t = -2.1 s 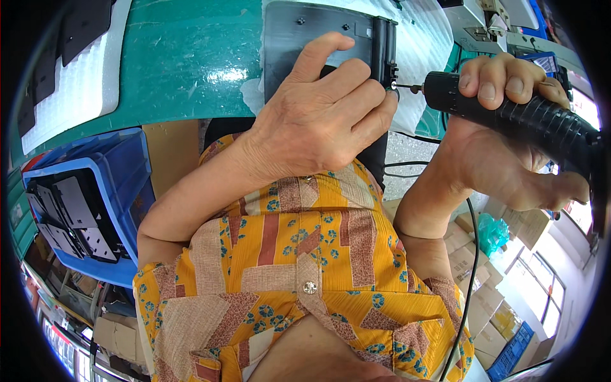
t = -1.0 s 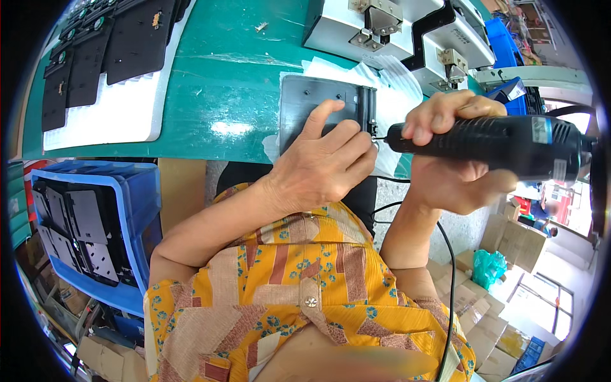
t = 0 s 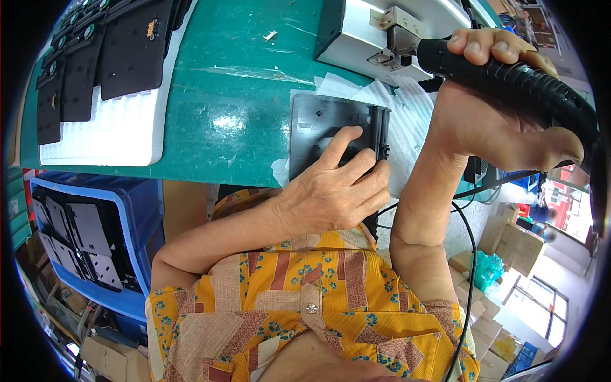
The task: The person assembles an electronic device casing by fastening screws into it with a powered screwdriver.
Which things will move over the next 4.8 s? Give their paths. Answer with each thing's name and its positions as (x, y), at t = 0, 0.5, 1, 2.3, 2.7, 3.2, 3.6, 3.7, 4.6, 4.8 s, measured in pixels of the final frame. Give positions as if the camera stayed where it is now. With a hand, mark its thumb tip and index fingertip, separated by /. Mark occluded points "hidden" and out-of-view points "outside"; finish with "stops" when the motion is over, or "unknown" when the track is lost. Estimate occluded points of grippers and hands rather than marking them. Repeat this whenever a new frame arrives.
black electric screwdriver: (511, 84) (513, 90) (512, 89) (479, 204) (460, 208) (458, 210) (457, 217) (455, 219) (453, 183) (447, 185)
left hand: (367, 193)/(371, 187) (367, 193)/(370, 186) (365, 191)/(370, 186) (348, 172)/(370, 165) (351, 161)/(371, 159) (356, 151)/(377, 162) (354, 178)/(375, 173) (348, 180)/(369, 173) (291, 158)/(305, 155) (296, 167)/(308, 161)
right hand: (562, 199)/(543, 79) (554, 209)/(547, 88) (557, 204)/(545, 86) (519, 275)/(508, 191) (501, 282)/(492, 201) (500, 293)/(493, 203) (492, 316)/(482, 210) (487, 327)/(484, 213) (495, 250)/(474, 173) (489, 259)/(470, 176)

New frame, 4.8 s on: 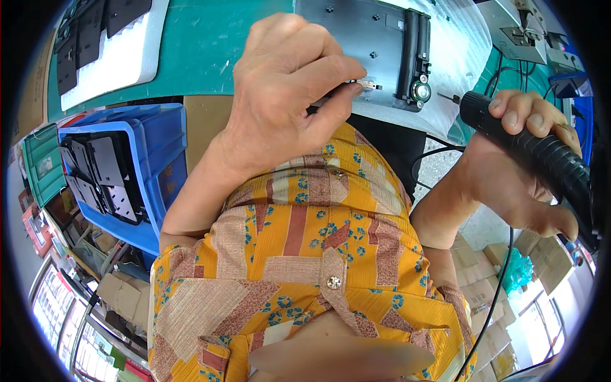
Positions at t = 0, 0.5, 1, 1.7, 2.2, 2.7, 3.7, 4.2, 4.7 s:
black electric screwdriver: (532, 147) (534, 161) (539, 162) (539, 163) (543, 165) (544, 166) (546, 169) (538, 168) (539, 166)
small copper-colored metal clip: (367, 85) (369, 93) (377, 94) (374, 92) (379, 94) (380, 94) (379, 95) (368, 95) (374, 97)
left hand: (338, 86)/(353, 75) (354, 97)/(367, 93) (361, 90)/(365, 88) (351, 90)/(357, 83) (363, 91)/(364, 87) (363, 91)/(363, 88) (361, 93)/(365, 88) (344, 101)/(357, 90) (349, 97)/(360, 92)
right hand: (553, 270)/(564, 139) (550, 281)/(561, 147) (552, 282)/(564, 148) (542, 295)/(570, 149) (555, 281)/(566, 146) unknown

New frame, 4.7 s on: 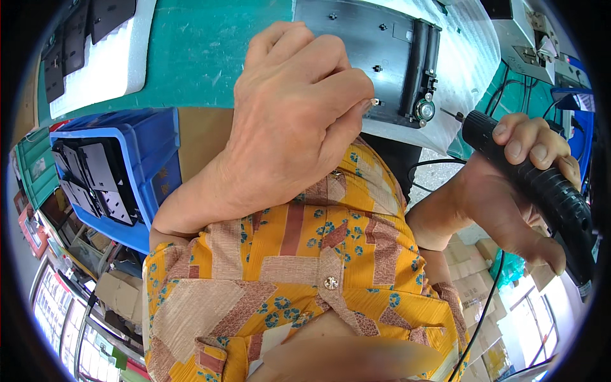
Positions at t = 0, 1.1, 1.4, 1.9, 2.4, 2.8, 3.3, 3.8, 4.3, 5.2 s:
black electric screwdriver: (535, 181) (579, 237) hidden hidden hidden hidden hidden hidden (560, 180) (518, 172)

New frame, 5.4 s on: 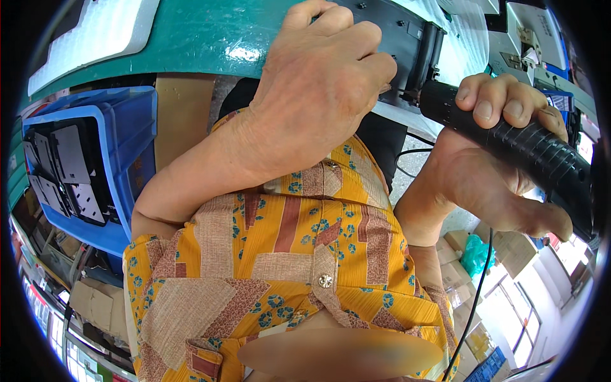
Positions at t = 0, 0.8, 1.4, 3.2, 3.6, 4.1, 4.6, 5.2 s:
black electric screwdriver: (513, 141) (521, 188) (575, 185) (544, 173) (510, 157) (504, 146) (502, 143) (499, 149)
small copper-colored metal clip: (386, 88) (375, 89) (367, 90) (365, 90) (367, 90) (371, 92) (372, 94) hidden
left hand: (368, 90)/(375, 86) (379, 87)/(384, 83) (353, 86)/(358, 80) (341, 91)/(353, 81) (345, 94)/(358, 79) (354, 99)/(364, 80) stops
right hand: (543, 274)/(562, 129) (488, 330)/(548, 142) (562, 255)/(592, 174) (559, 275)/(582, 178) (537, 307)/(568, 164) (539, 296)/(565, 140) (539, 299)/(560, 139) (533, 311)/(561, 140)

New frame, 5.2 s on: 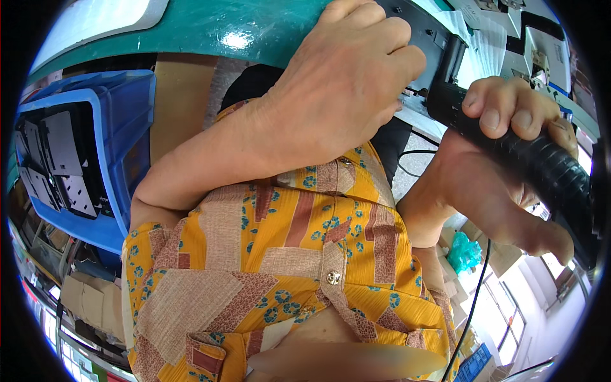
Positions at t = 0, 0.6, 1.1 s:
black electric screwdriver: (519, 153) (527, 193) (547, 182)
left hand: (387, 98)/(407, 76) (410, 100)/(404, 91) (362, 94)/(377, 62)
right hand: (541, 290)/(571, 153) (495, 362)/(574, 159) (545, 265)/(577, 175)

